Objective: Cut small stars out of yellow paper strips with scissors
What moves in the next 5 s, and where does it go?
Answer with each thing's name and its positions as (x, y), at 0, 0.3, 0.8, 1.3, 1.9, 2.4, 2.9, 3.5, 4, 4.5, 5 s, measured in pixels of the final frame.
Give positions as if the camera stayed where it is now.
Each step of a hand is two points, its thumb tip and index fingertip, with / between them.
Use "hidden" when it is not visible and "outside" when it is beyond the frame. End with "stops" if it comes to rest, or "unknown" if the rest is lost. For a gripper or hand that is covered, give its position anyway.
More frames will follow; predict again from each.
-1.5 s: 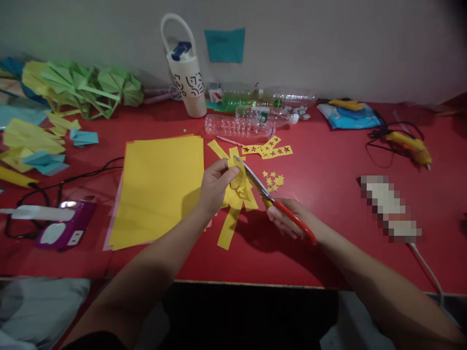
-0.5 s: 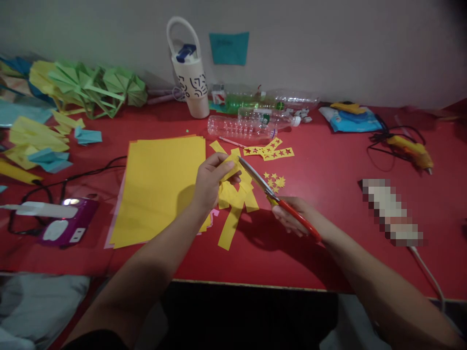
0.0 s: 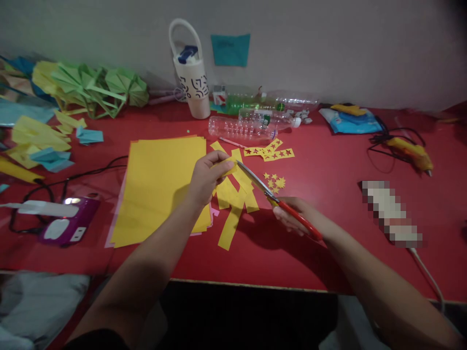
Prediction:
red and yellow handled scissors: (274, 197) (275, 199) (273, 200) (285, 191) (274, 197) stops
yellow paper strip with star cutouts: (225, 171) (224, 169) (224, 166) (234, 149) (224, 155) (224, 158) (224, 158) (224, 158) (224, 158) (221, 160) (217, 170)
left hand: (238, 165)/(228, 166) (235, 166)/(228, 166) (232, 168)/(226, 168) (253, 179)/(247, 185) (235, 161)/(231, 177) (238, 164)/(239, 179) (239, 165)/(239, 179) (240, 164)/(237, 180) (239, 165)/(236, 178) (234, 165)/(233, 177) (242, 164)/(237, 184)
right hand: (266, 210)/(281, 219) (266, 211)/(280, 219) (265, 214)/(284, 220) (284, 199)/(287, 219) (268, 209)/(280, 219) (269, 211)/(280, 221) (265, 212)/(281, 221) (265, 211)/(281, 220) (264, 211)/(279, 221) (264, 211)/(279, 220) (268, 211)/(274, 223)

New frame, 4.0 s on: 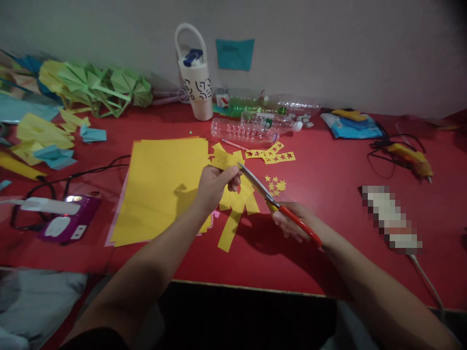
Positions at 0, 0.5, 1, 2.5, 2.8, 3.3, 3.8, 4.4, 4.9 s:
yellow paper strip with star cutouts: (226, 159) (223, 162) (220, 172) (222, 173) (221, 172) (225, 155) (230, 150) (234, 151) (235, 150)
left hand: (241, 167)/(237, 180) (236, 167)/(235, 179) (244, 166)/(238, 186) (241, 167)/(241, 186) (241, 167)/(241, 186) (235, 164)/(224, 179) (230, 161)/(229, 169) (233, 163)/(230, 173) (234, 164)/(230, 173)

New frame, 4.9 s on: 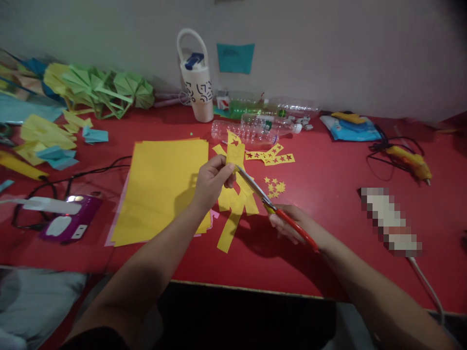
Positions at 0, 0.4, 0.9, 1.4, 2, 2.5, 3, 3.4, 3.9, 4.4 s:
yellow paper strip with star cutouts: (235, 152) (236, 154) (235, 155) (233, 155) (229, 154) (228, 157) (227, 158) (227, 157) (237, 149) (240, 147)

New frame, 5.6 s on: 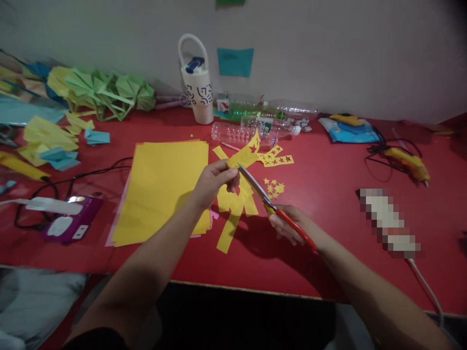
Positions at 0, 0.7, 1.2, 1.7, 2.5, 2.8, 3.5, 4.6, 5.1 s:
yellow paper strip with star cutouts: (246, 155) (246, 163) (248, 164) (248, 164) (247, 155) (247, 157) (247, 157) (246, 158) (244, 169)
left hand: (237, 172)/(233, 179) (233, 169)/(228, 177) (236, 172)/(230, 180) (236, 173)/(230, 180) (235, 171)/(229, 173) (237, 175)/(233, 176) (240, 175)/(234, 178) (240, 175)/(233, 177) (231, 168)/(228, 169)

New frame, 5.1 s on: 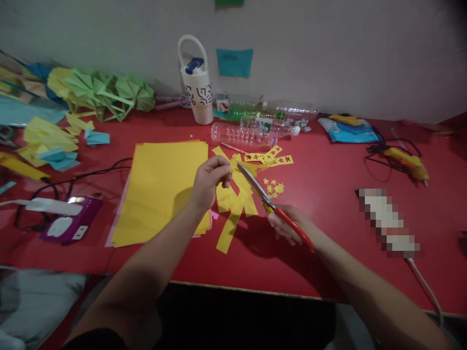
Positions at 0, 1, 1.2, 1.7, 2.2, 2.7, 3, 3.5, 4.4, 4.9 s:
yellow paper strip with star cutouts: (244, 169) (243, 181) (231, 188) (228, 191) (226, 192) (226, 191) (227, 191) (227, 191) (250, 171) (252, 172)
left hand: (231, 168)/(228, 170) (230, 169)/(229, 180) (231, 172)/(229, 182) (231, 175)/(230, 184) (231, 177)/(227, 185) (230, 176)/(226, 186) (230, 176)/(226, 185) (231, 172)/(232, 183) (237, 172)/(237, 185) (237, 171)/(237, 184)

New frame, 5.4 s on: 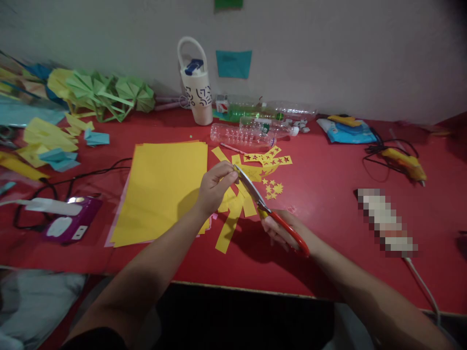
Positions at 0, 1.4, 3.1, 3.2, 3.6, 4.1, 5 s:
red and yellow handled scissors: (267, 210) (292, 187) (296, 180) (296, 180) (288, 187) (272, 201) (273, 204)
yellow paper strip with star cutouts: (250, 173) (251, 187) (277, 194) (278, 195) (246, 169) (236, 163) (236, 163)
left hand: (236, 172)/(237, 186) (239, 178)/(235, 191) (277, 198)/(277, 195) unknown
right hand: (256, 217)/(268, 231) (273, 199)/(279, 204) (276, 192)/(286, 197) (275, 192)/(286, 198) (273, 196)/(282, 205) (262, 221)/(276, 221) (263, 214)/(276, 222)

